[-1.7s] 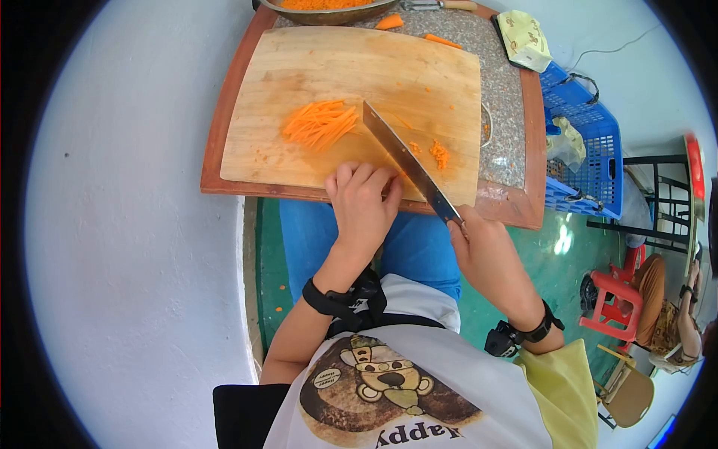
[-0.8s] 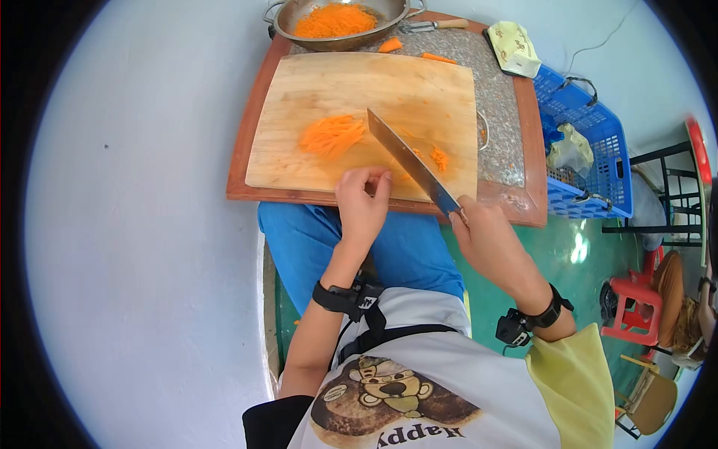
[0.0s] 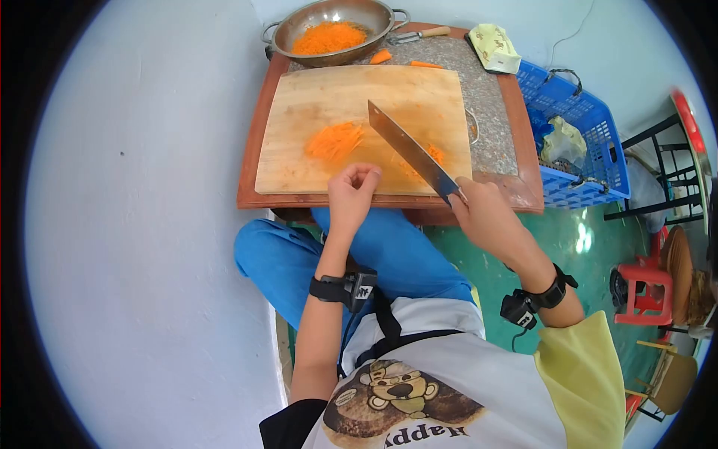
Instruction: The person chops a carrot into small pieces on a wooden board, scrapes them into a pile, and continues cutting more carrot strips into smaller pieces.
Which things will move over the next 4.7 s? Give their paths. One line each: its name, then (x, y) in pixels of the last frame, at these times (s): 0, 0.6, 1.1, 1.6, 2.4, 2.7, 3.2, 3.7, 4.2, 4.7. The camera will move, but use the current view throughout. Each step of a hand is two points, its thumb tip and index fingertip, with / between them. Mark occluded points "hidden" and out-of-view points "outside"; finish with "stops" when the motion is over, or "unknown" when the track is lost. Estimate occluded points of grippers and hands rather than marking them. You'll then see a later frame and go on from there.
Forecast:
steel cleaver: (414, 154) (429, 147) (442, 144) (437, 157) (429, 148) (421, 150) (413, 166) (419, 148) (418, 155) (420, 155)
left hand: (377, 172)/(377, 172) (364, 110)/(370, 117) (381, 110)/(391, 128) (387, 134)/(397, 147) (387, 123)/(394, 137) (379, 124)/(387, 138) (357, 142)/(368, 157) (368, 126)/(377, 141) stops
right hand: (453, 196)/(460, 197) (475, 178)/(480, 179) (493, 170)/(492, 167) (493, 176)/(483, 168) (488, 175)/(479, 167) (481, 174)/(477, 165) (467, 182)/(471, 180) (472, 168)/(478, 166) (472, 176)/(477, 174) (475, 176)/(481, 177)

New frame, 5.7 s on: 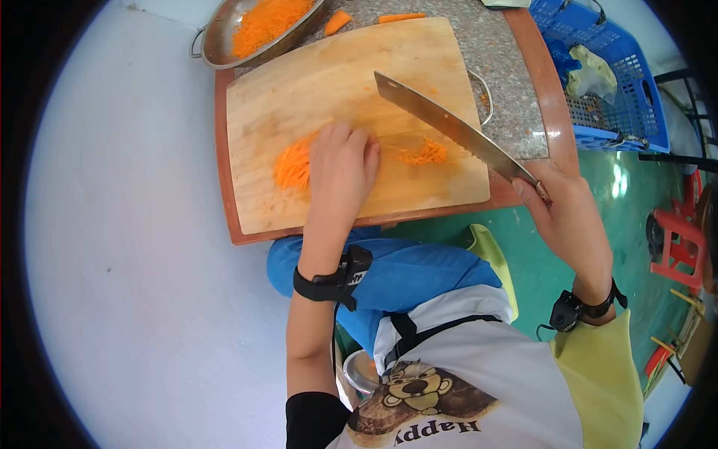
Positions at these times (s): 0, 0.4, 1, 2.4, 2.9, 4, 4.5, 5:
steel cleaver: (451, 126) (428, 152) (415, 170) (412, 178) (408, 184) (424, 174) (428, 180) (410, 198)
left hand: (375, 148)/(367, 143) (370, 180)/(360, 177) (383, 189)/(372, 191) (379, 190)/(373, 190) (377, 190)/(371, 188) (369, 192)/(362, 198) (376, 187)/(366, 192) (319, 155)/(336, 156)
right hand: (521, 185)/(522, 182) (506, 202)/(495, 177) (489, 209)/(497, 205) (484, 218)/(492, 212) (481, 222)/(488, 217) (493, 225)/(497, 218) (495, 227)/(502, 224) (485, 237)/(500, 236)

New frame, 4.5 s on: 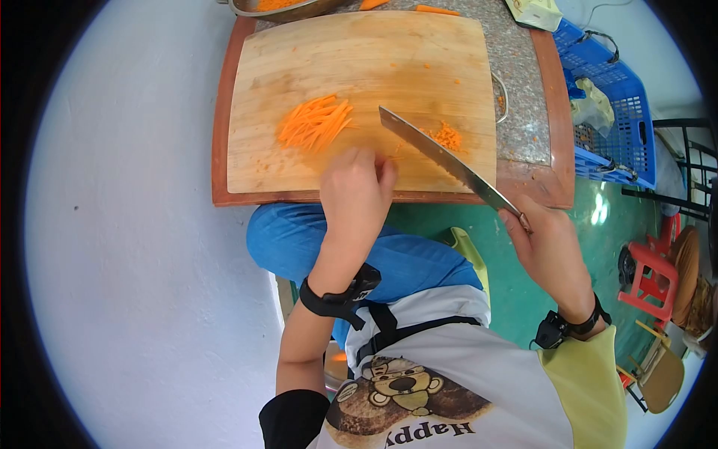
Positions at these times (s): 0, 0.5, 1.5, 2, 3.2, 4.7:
steel cleaver: (445, 159) (430, 171) (427, 175) (419, 170) (410, 162) (483, 113)
left hand: (388, 161)/(375, 164) (348, 108)/(359, 117) (380, 114)/(384, 145) (369, 108)/(375, 141) (358, 105)/(368, 132) (386, 128)/(380, 131)
right hand: (505, 215)/(512, 214) (494, 224)/(508, 224) (489, 226)/(503, 227) (487, 226)/(501, 227) (477, 212)/(487, 213) (537, 183)/(546, 192)

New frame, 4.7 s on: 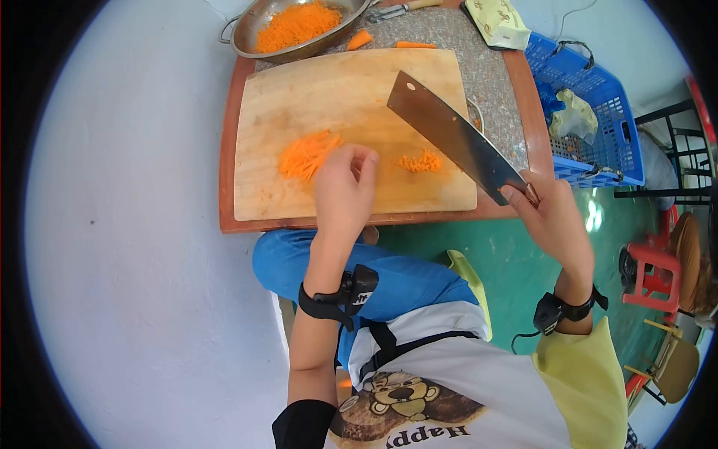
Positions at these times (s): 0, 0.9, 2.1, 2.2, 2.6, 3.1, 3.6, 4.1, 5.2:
steel cleaver: (454, 136) (411, 95) stops
small bunch of carrot strips: hidden (321, 166) (333, 155) (333, 156) (356, 165) (371, 179) stops
left hand: (374, 157)/(368, 160) (321, 172)/(302, 161) (329, 167)/(318, 164) (328, 169)/(315, 167) (353, 179)/(339, 177) (350, 189)/(341, 179) (337, 191)/(349, 159) (337, 188)/(343, 173) (328, 178)/(324, 171)
right hand: (509, 191)/(519, 198) (461, 111)/(469, 90) (463, 128)/(473, 131) stops

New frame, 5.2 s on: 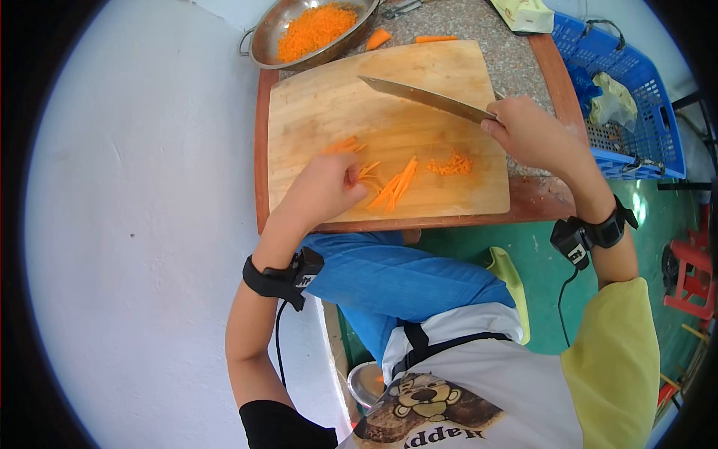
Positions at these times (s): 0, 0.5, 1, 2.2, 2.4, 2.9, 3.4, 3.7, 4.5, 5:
steel cleaver: (427, 99) (428, 99) (426, 100) (453, 116) (460, 118) (479, 106) (474, 93) (472, 99) stops
small bunch of carrot strips: (396, 185) (396, 185) (396, 185) (398, 178) (397, 182) (410, 170) (401, 179) (396, 185) stops
left hand: (354, 185)/(350, 178) (378, 161)/(376, 164) (365, 179)/(365, 174) (395, 189)/(381, 173) (376, 172)/(369, 165) (405, 156)/(400, 152) (433, 143)/(420, 142) (393, 144)/(387, 149) (365, 197)/(360, 194) (368, 173)/(363, 172)
right hand: (488, 123)/(501, 128) (487, 124)/(500, 129) (488, 123)/(501, 128) (516, 163)/(527, 165) (525, 167)/(533, 173) (531, 148)/(542, 155) (528, 133)/(535, 142) (523, 136)/(535, 146) stops

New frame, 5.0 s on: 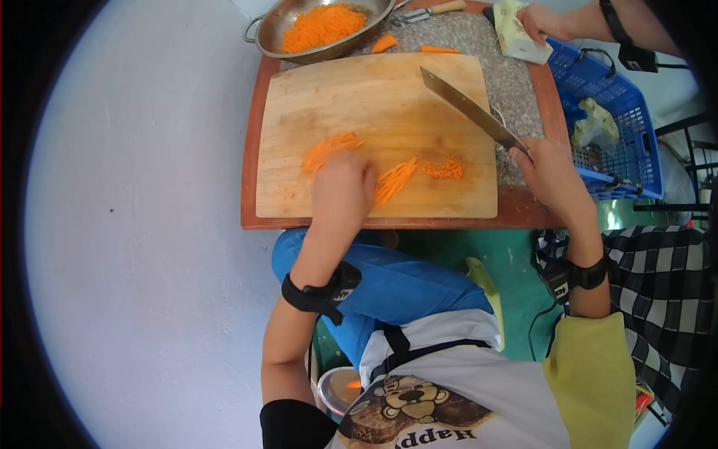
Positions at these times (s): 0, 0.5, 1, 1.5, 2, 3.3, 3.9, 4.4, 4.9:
steel cleaver: (471, 110) (472, 110) (472, 111) (470, 111) (469, 105) (442, 154) (434, 153) (433, 152) (432, 176)
small bunch of carrot strips: (394, 181) (394, 181) (401, 184) (402, 182) (402, 176) (409, 172) (406, 175) (407, 172) (410, 179)
left hand: (366, 169)/(360, 168) (383, 171)/(379, 165) (381, 194)/(376, 191) (398, 187)/(383, 177) (391, 156)/(388, 139) (403, 186)/(395, 169) (403, 191)/(395, 173) (404, 187)/(396, 172) (402, 191)/(397, 182)
right hand: (513, 150)/(521, 157) (517, 151)/(524, 158) (516, 153)/(525, 162) (515, 152)/(526, 161) (515, 145)/(523, 152) (494, 199)/(501, 205) (483, 202)/(494, 208) (483, 202)/(496, 209) (484, 227)/(495, 237)

